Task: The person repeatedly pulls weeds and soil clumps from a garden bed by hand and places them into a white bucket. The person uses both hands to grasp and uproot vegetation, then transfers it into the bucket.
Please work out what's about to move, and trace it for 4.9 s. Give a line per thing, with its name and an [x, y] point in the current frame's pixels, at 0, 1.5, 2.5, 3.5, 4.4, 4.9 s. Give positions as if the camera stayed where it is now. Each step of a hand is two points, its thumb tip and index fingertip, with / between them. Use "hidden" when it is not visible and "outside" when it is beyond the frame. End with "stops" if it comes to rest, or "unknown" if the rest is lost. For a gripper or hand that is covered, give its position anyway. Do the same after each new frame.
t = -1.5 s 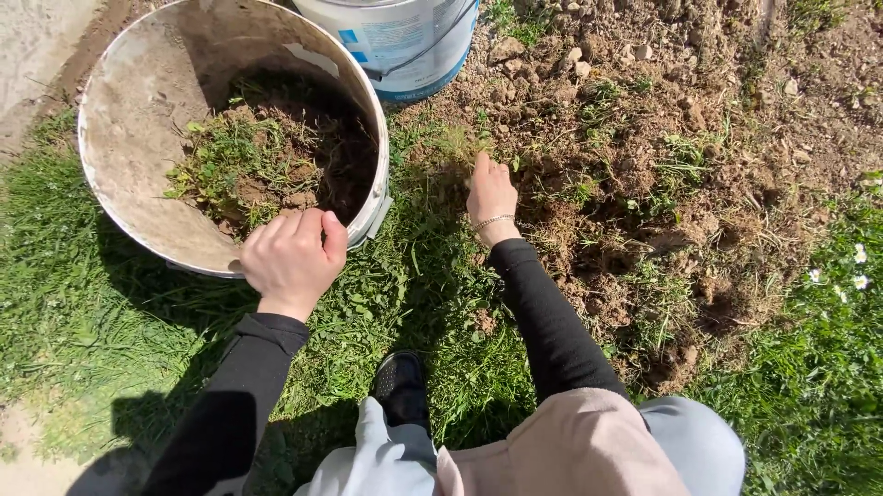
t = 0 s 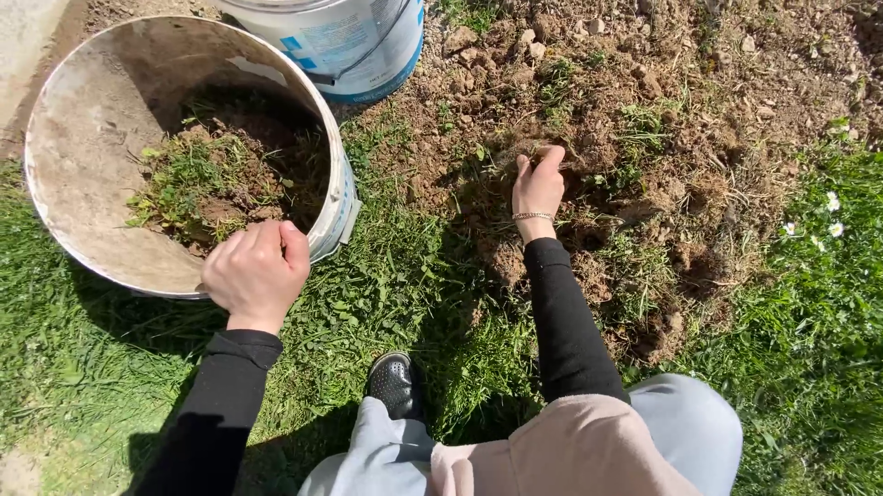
grass clump with soil: [527, 154] [409, 153] [236, 125] hidden hidden hidden
weed clump with dry roots: hidden hidden hidden [476, 178] [463, 146] [437, 175]
right hand: [523, 156]/[541, 151] [430, 183]/[436, 167] [276, 109]/[274, 69] [466, 191]/[464, 174] [461, 172]/[450, 159] [442, 181]/[434, 174]

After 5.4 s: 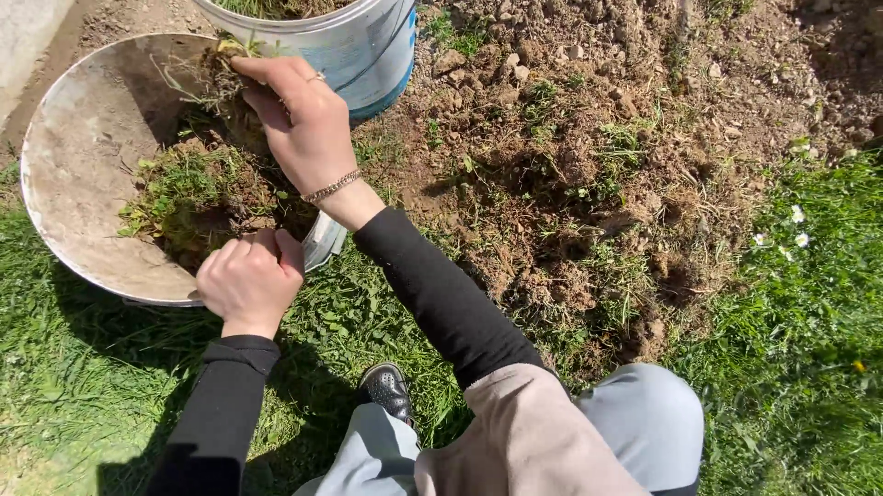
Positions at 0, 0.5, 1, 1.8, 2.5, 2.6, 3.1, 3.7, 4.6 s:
weed clump with dry roots: [221, 76] [225, 166] [225, 166] [225, 166] hidden hidden hidden hidden hidden
brown clump of roots and soil: hidden [515, 164] [520, 167] [429, 174] [139, 69] [156, 77] hidden hidden hidden
green grass tuft: hidden hidden hidden hidden hidden hidden [551, 160] [547, 146] [462, 185]
left hand: [271, 241]/[263, 264] [278, 236]/[272, 256] [276, 236]/[271, 256] [278, 236]/[275, 255] stops
right hand: [249, 90]/[236, 63] [503, 166]/[496, 138] [505, 190]/[515, 173] [441, 161]/[439, 155] [135, 33]/outside [146, 71]/[157, 56] [446, 133]/[440, 115] [546, 166]/[544, 155] [454, 229]/[480, 204]

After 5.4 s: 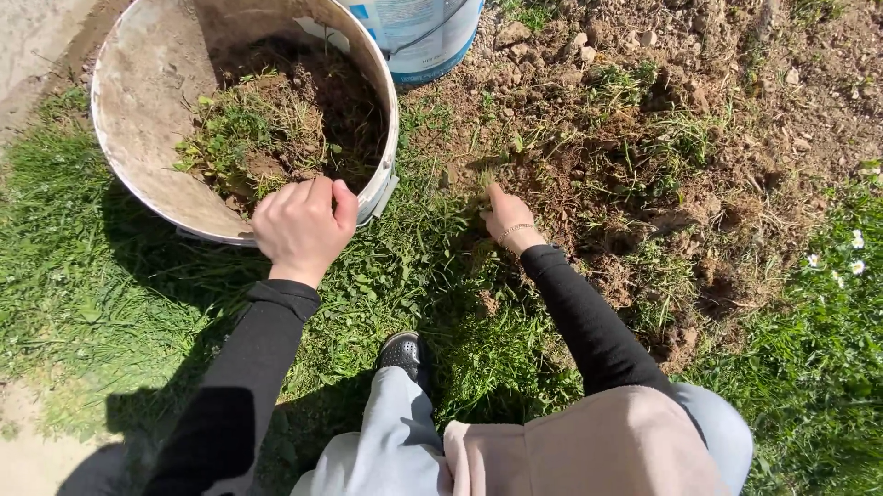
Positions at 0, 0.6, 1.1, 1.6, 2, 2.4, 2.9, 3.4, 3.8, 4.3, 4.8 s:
green grass tuft: [483, 179] [498, 161] [486, 164] [294, 64] [259, 142] stops
small soil clod: [487, 303] [487, 303] [487, 303] [487, 303] [487, 303] [487, 303] [475, 300] [459, 248] [317, 77] hidden hidden
right hand: [476, 222]/[481, 206] [491, 190]/[499, 164] [486, 178]/[498, 161] [349, 77]/[351, 0] [469, 234]/[471, 231] [457, 252]/[444, 244] [491, 317]/[461, 297] [450, 264]/[454, 250] [306, 94]/[315, 59] [449, 202]/[439, 186] [497, 115]/[501, 103]

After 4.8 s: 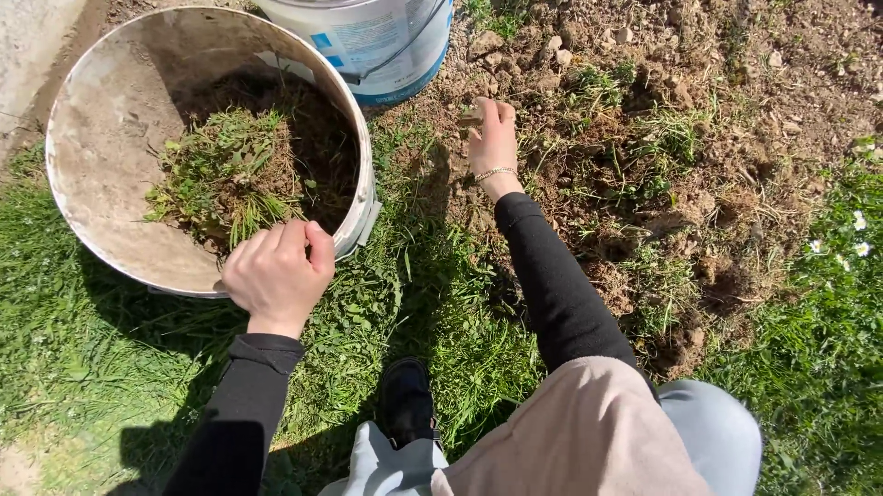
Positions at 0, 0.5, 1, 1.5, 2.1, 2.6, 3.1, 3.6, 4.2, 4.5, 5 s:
grassy weed clump with roots: [599, 85] [599, 85] [602, 75] [614, 66] [464, 96] [420, 143] [438, 144] [436, 148] [446, 138] [453, 162] [449, 141]
right hand: [474, 121]/[477, 108] [565, 131]/[590, 116] [596, 107]/[593, 92] [605, 83]/[609, 79] [481, 91]/[484, 87] [424, 142]/[443, 135] [449, 170]/[444, 160] [454, 179]/[438, 173] [452, 123]/[468, 111] [460, 177]/[463, 153] [455, 117]/[458, 108]

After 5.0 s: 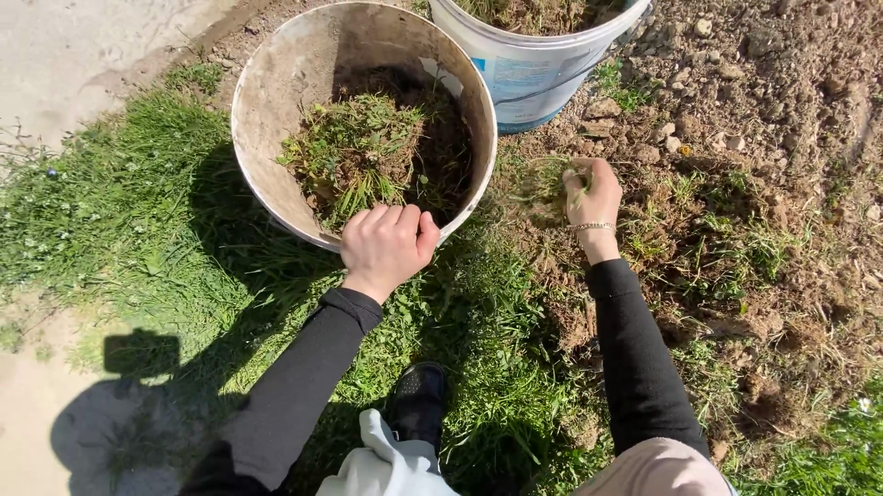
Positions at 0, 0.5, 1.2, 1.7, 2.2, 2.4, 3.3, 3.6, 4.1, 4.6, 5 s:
grassy weed clump with roots: [549, 186] [410, 114] [387, 143] [387, 143] [387, 143] hidden hidden hidden hidden hidden hidden
small weedy soil clump: hidden hidden [652, 254] [569, 226] [564, 204] [517, 119] hidden hidden hidden hidden hidden
broad-leaved weed: hidden hidden hidden hidden hidden hidden [623, 216] [618, 214] [646, 172] [605, 179] [549, 199]
right hand: [571, 168]/[576, 161] [462, 112]/[458, 80] [608, 255]/[668, 249] [542, 234]/[564, 223] [552, 200]/[569, 191] [496, 124]/[522, 100] [607, 228]/[604, 220] [621, 228]/[616, 223] [653, 164]/[650, 161] [610, 176]/[608, 171] [540, 214]/[541, 214]

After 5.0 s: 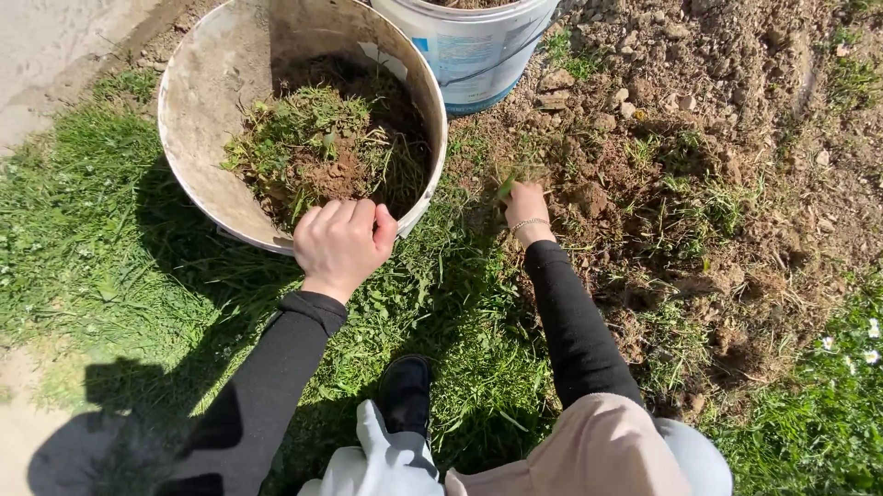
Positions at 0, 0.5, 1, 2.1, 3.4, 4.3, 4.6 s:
broad-leaved weed: [513, 182] [510, 158] [484, 97] hidden hidden hidden hidden
leafy grass clump with soil: [717, 207] [717, 207] [717, 207] [717, 207] [707, 213] [554, 194] [499, 152]
right hand: [506, 198]/[507, 198] [504, 172]/[502, 171] [498, 100]/[495, 94] [657, 206]/[654, 189] [680, 226]/[696, 230] [586, 147]/[577, 167] [545, 155]/[546, 174]

